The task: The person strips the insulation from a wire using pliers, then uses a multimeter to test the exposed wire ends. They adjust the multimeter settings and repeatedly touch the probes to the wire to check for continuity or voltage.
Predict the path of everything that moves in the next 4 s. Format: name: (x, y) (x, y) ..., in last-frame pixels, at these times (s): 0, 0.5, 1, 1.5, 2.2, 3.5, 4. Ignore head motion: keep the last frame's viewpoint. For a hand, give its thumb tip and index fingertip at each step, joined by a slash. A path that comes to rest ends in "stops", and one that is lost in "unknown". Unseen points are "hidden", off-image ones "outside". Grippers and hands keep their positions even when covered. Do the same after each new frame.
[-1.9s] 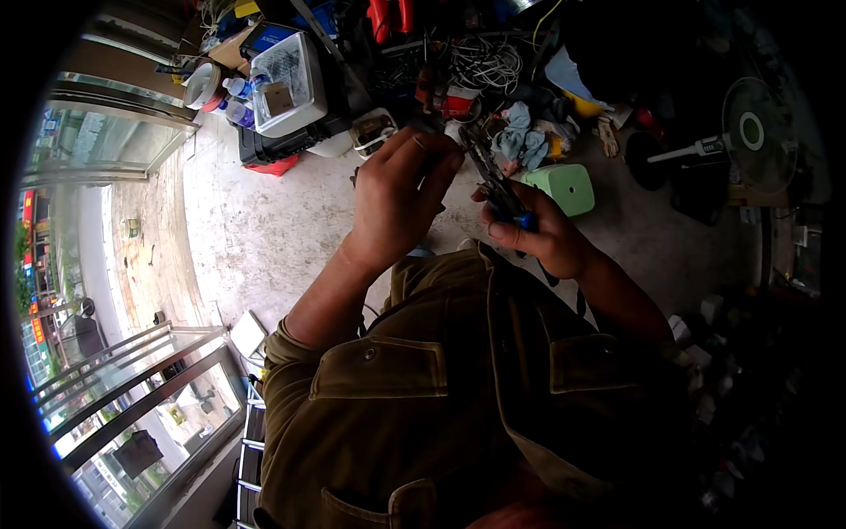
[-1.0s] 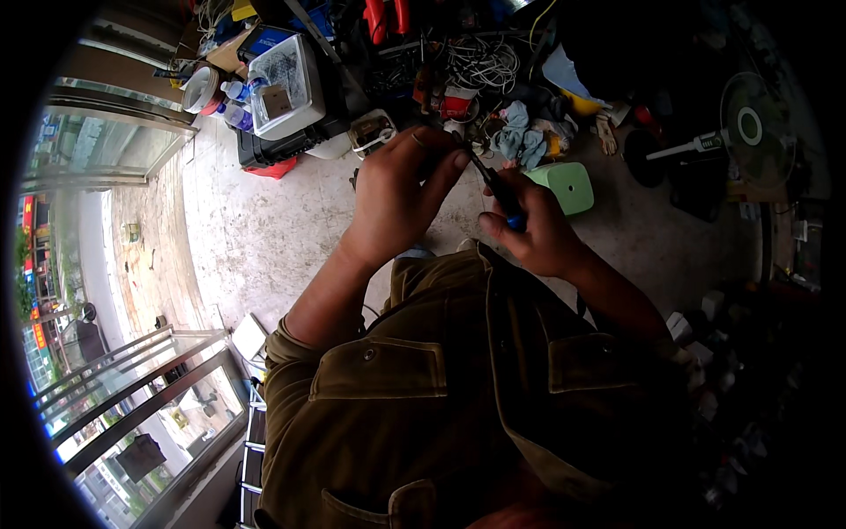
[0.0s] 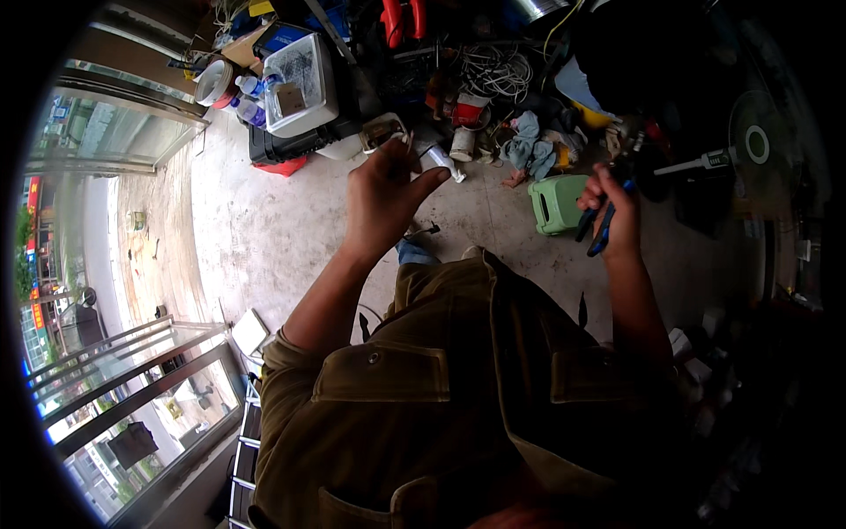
blue-handled wire stripper pliers: (613, 192) (510, 199) (505, 205) (499, 204) (502, 200) (581, 123) (559, 202)
short black wire: (418, 156) (450, 148) (458, 160) (457, 163) (468, 171) (472, 123) (540, 165)
left hand: (443, 171)/(416, 165) (454, 159)/(459, 171) (460, 173)/(456, 172) (460, 177)/(455, 173) (478, 184)/(453, 194) (488, 94)/(483, 109) (544, 156)/(543, 157)
right hand: (591, 169)/(582, 162) (499, 235)/(485, 207) (493, 243)/(480, 215) (485, 242)/(487, 219) (482, 232)/(495, 205) (542, 146)/(556, 107) (532, 217)/(531, 187)

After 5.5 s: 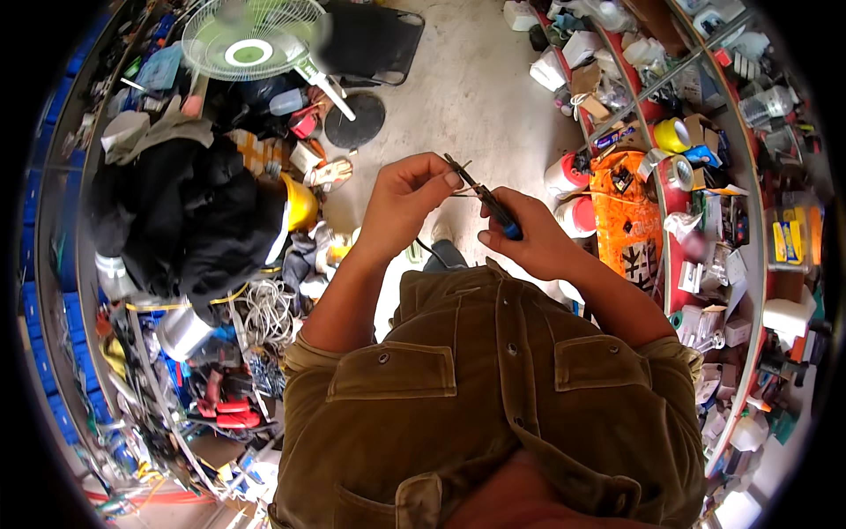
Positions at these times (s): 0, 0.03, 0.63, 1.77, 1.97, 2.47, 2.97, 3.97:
blue-handled wire stripper pliers: (492, 204) (490, 184) (491, 24) outside outside outside outside outside
short black wire: (457, 189) (454, 167) outside outside outside outside outside outside
left hand: (458, 177)/(459, 183) (454, 157)/(454, 163) (467, 0)/(462, 1) outside outside outside outside outside
right hand: (485, 239)/(492, 218) (480, 220)/(488, 201) (479, 36)/(488, 37) outside outside outside outside outside

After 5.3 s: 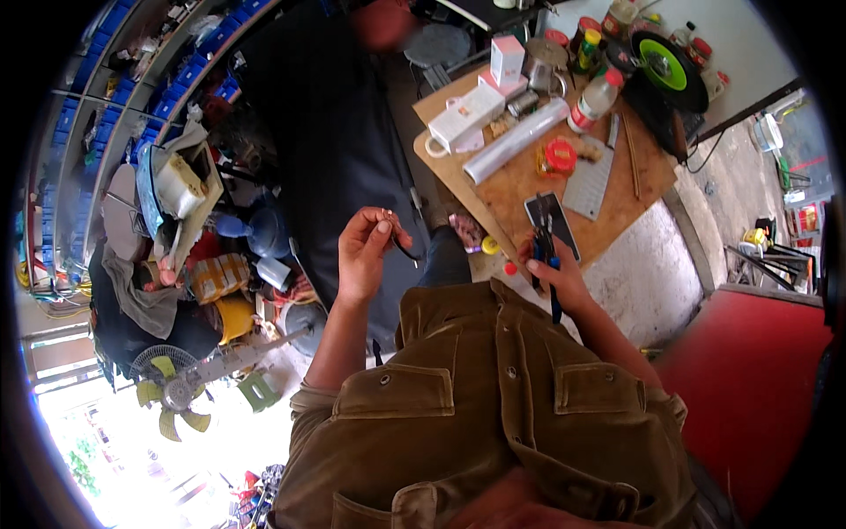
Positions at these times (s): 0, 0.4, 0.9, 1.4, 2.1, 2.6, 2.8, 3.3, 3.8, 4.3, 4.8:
blue-handled wire stripper pliers: (545, 247) (528, 158) (506, 91) (507, 100) (487, 83) (444, 17) outside outside (473, 1) outside outside
short black wire: (402, 249) (370, 132) (369, 72) (338, 104) (402, 12) outside outside outside outside outside outside
left hand: (387, 220)/(390, 219) (373, 102)/(373, 107) (368, 55)/(368, 59) (329, 74)/(331, 76) (415, 1)/(415, 3) outside outside outside outside outside outside
right hand: (530, 263)/(528, 241) (513, 175)/(520, 156) (486, 107)/(503, 98) (488, 121)/(501, 105) (465, 81)/(501, 94) (426, 15)/(455, 30) outside/(451, 12) outside/(463, 10) (465, 6)/(490, 5) outside outside

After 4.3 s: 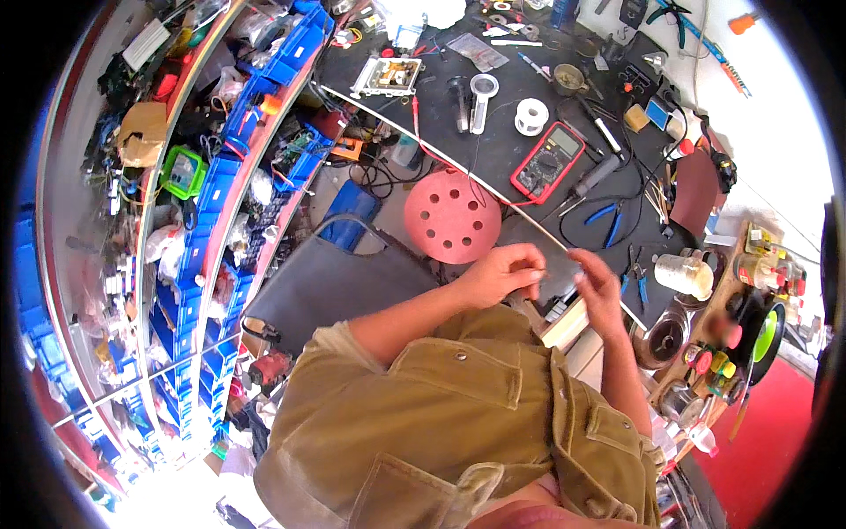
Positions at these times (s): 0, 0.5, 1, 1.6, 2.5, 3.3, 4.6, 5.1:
short black wire: (531, 288) (595, 353) (585, 338) (586, 321) (568, 309) (573, 297) (564, 294) (571, 304)
left hand: (538, 275)/(538, 275) (602, 357)/(602, 348) (595, 331)/(598, 321) (593, 304)/(595, 298) (559, 211)/(558, 205) (545, 165)/(550, 166) (527, 172)/(527, 166) (570, 299)/(580, 293)
right hand: (578, 276)/(578, 255) (595, 344)/(583, 336) (587, 331)/(592, 326) (589, 311)/(580, 308) (562, 314)/(569, 324) (556, 313)/(561, 322) (550, 307)/(554, 314) (577, 301)/(575, 303)

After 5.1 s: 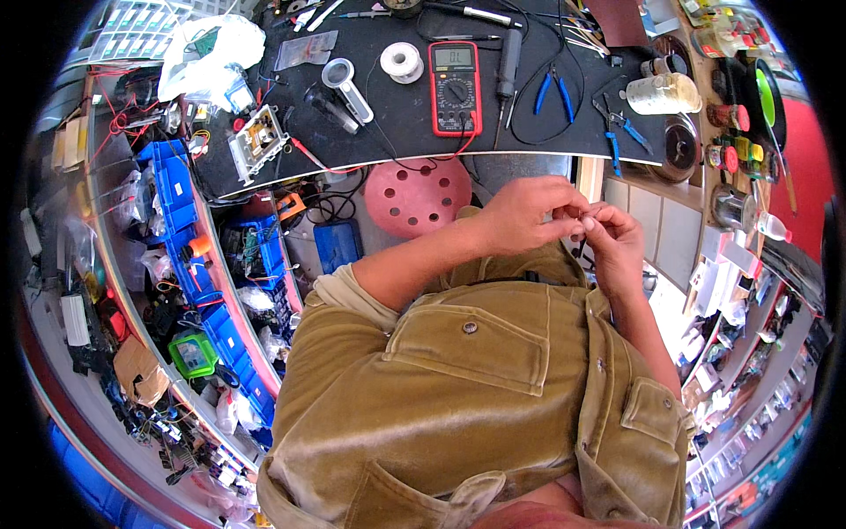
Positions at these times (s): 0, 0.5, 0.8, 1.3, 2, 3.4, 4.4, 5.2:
short black wire: (582, 230) (571, 220) (560, 213) (568, 207) (573, 201) (567, 177) (563, 164) (565, 169)
left hand: (577, 229)/(582, 215) (565, 223)/(554, 219) (554, 223)/(550, 230) (551, 241)/(547, 242) (552, 237)/(546, 240) (532, 205)/(526, 218) (516, 207)/(517, 194) (525, 205)/(516, 215)
right hand: (584, 219)/(583, 222) (566, 231)/(567, 233) (568, 232)/(571, 228) (566, 231)/(570, 228) (563, 232)/(567, 229) (543, 218)/(548, 220) (535, 205)/(539, 209) (534, 203)/(541, 204)

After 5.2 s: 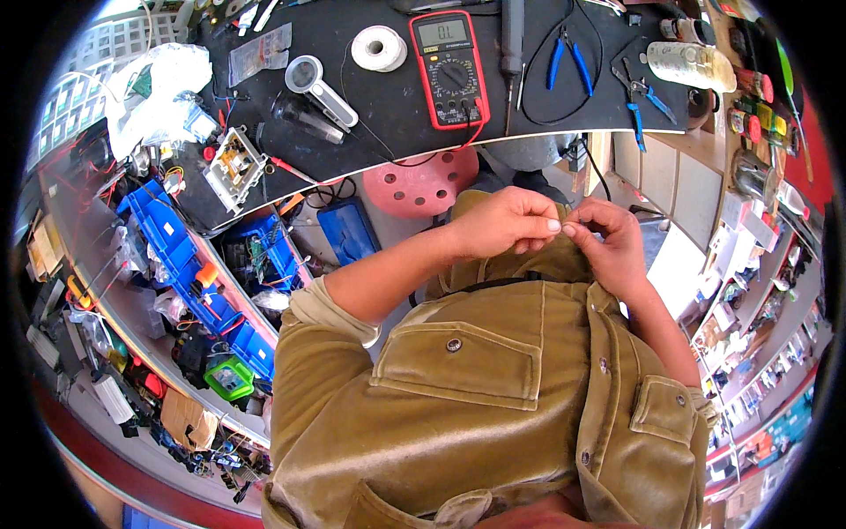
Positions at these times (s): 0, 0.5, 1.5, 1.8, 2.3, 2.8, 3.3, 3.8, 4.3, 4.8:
left hand: (557, 232)/(546, 240) (555, 231)/(551, 220) (463, 81)/(443, 81) (462, 81)/(443, 82) (461, 83)/(444, 80) (456, 85)/(446, 73) (453, 84)/(448, 72) (452, 85)/(446, 75) (452, 85)/(445, 76) (456, 97)/(448, 86)

